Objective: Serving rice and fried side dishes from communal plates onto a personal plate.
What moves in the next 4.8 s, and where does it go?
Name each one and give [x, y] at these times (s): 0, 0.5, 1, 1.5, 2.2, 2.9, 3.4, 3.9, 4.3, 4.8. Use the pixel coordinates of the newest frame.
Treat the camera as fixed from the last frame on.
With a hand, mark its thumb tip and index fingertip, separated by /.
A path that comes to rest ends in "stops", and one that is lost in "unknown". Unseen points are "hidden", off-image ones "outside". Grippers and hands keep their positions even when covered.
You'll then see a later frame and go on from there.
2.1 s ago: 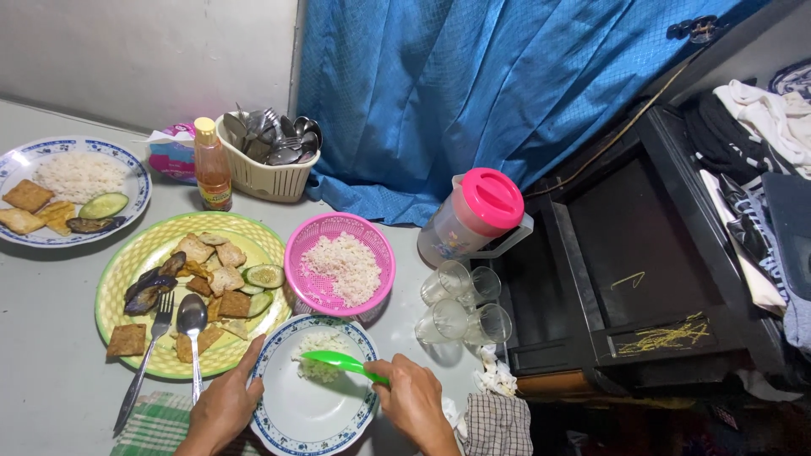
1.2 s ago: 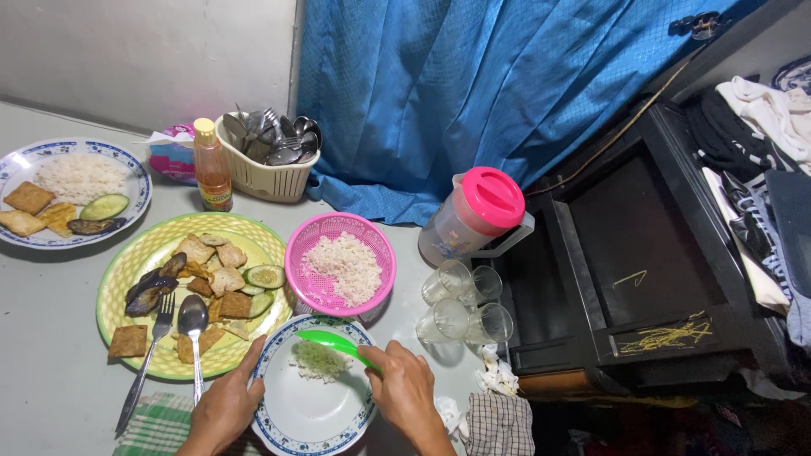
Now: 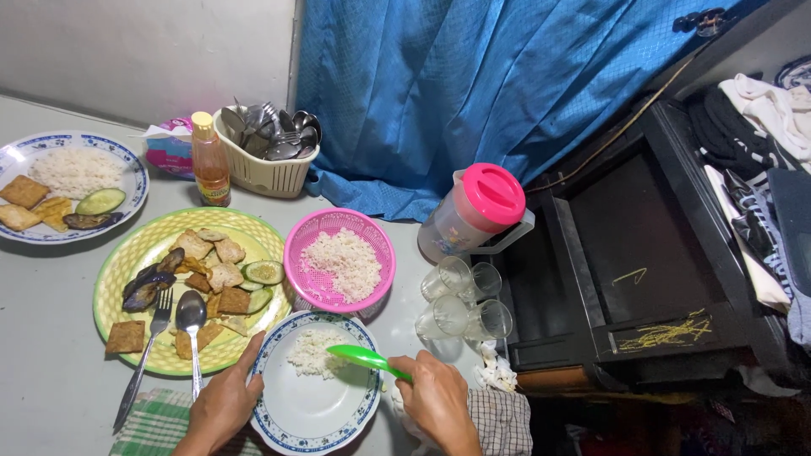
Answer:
green plastic rice paddle: [364, 356] [358, 365] [360, 280] [351, 279] [341, 294] [342, 282] [363, 338] [346, 353] [350, 349] [347, 345]
right hand: [403, 382]/[390, 363] [396, 385]/[386, 366] [380, 309]/[379, 291] [373, 306]/[371, 288] [364, 313]/[364, 308] [373, 311]/[366, 302] [398, 363]/[391, 343] [383, 380]/[375, 360] [383, 377]/[374, 356] [380, 373]/[371, 351]

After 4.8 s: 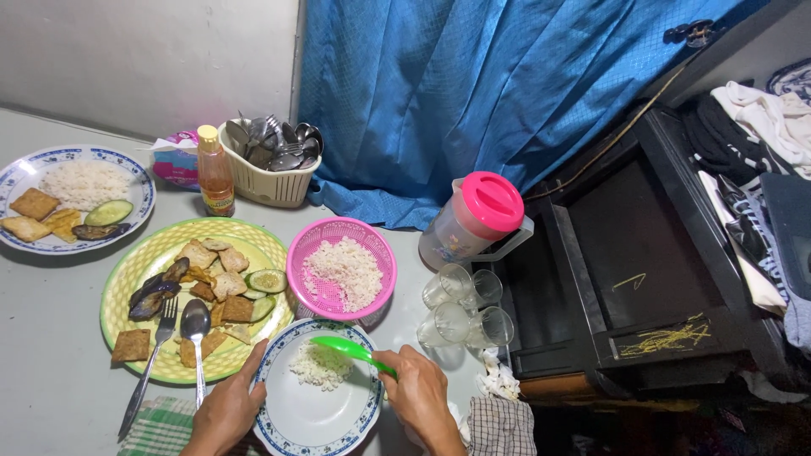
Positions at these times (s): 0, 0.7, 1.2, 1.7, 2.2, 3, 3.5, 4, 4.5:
green plastic rice paddle: [350, 348] [333, 347] [356, 340] [339, 343] [327, 353] [340, 362] [358, 364] [367, 352] [350, 271]
right hand: [382, 376]/[373, 354] [374, 363]/[359, 351] [392, 365]/[378, 348] [375, 370]/[363, 351] [370, 378]/[354, 360] [382, 385]/[370, 366] [396, 384]/[384, 366] [403, 376]/[393, 357] [375, 301]/[372, 281]

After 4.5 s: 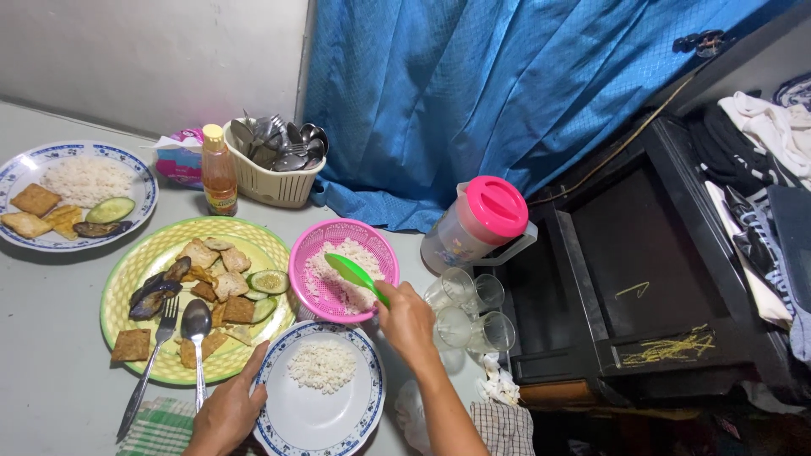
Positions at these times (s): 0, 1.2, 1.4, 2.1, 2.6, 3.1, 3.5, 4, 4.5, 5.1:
green plastic rice paddle: [355, 274] [360, 296] [340, 289] [349, 298] [364, 343] [364, 351] [350, 352] [363, 345] [343, 347] [362, 355]
right hand: [379, 305]/[376, 284] [383, 308]/[382, 299] [362, 307]/[357, 305] [386, 325]/[375, 315] [398, 371]/[390, 348] [396, 380]/[386, 356] [387, 385]/[375, 359] [394, 379]/[386, 355] [379, 379]/[368, 353] [395, 385]/[386, 362]

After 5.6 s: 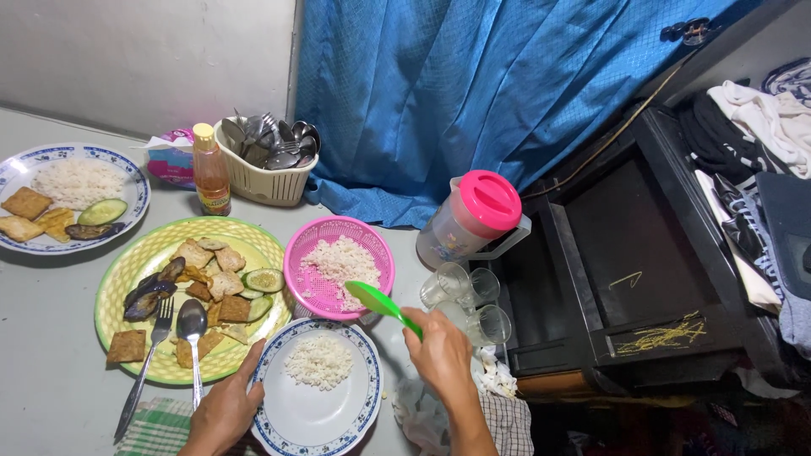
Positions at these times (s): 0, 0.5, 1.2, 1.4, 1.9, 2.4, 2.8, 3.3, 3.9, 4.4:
green plastic rice paddle: [379, 301] [363, 290] [341, 290] [352, 293] [364, 347] [361, 353] [350, 351] [343, 355] [357, 348] [339, 346]
right hand: [407, 331]/[404, 310] [389, 307]/[384, 293] [372, 311]/[363, 307] [389, 319]/[377, 310] [398, 371]/[388, 351] [398, 381]/[388, 358] [387, 379]/[377, 358] [379, 383]/[370, 361] [387, 373]/[382, 352] [370, 375]/[364, 351]

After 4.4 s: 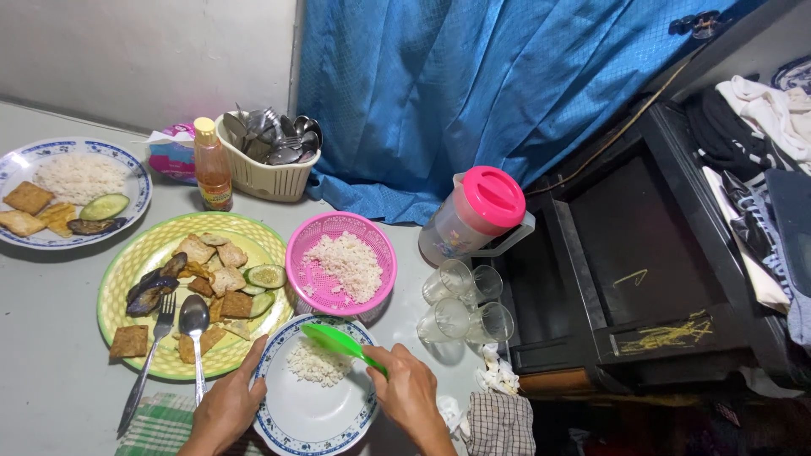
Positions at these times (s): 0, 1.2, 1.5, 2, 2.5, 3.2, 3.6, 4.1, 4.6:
green plastic rice paddle: [340, 342] [361, 346] [360, 335] [341, 340] [336, 335] [331, 342] [317, 357] [330, 365] [355, 370]
right hand: [370, 371]/[365, 347] [389, 375]/[384, 355] [386, 367]/[383, 345] [378, 373]/[366, 347] [373, 367]/[360, 342] [365, 375]/[355, 350] [344, 387]/[345, 373] [365, 391]/[356, 368] [397, 385]/[383, 366]

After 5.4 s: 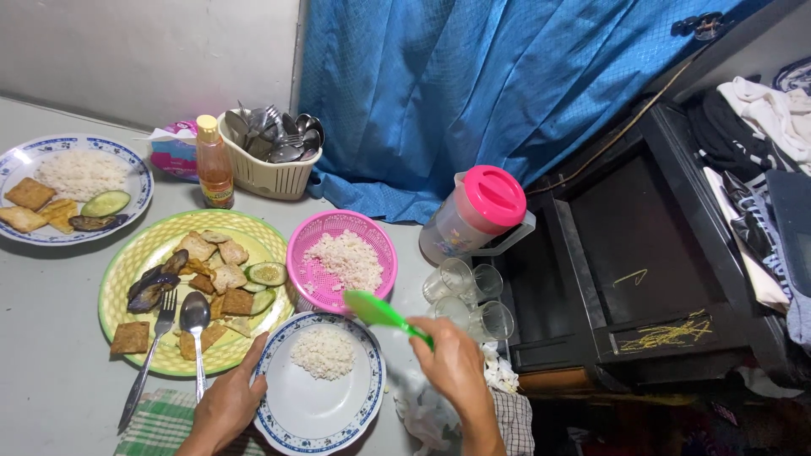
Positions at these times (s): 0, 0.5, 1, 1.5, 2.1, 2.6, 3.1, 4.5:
green plastic rice paddle: [380, 313] [360, 279] [354, 274] [353, 291] [332, 283] [337, 282] [360, 341] [355, 338]
right hand: [416, 339]/[409, 319] [378, 305]/[378, 289] [380, 297]/[374, 289] [378, 307]/[373, 298] [360, 303]/[355, 316] [371, 306]/[361, 299] [400, 361]/[391, 346] [393, 365]/[381, 346]

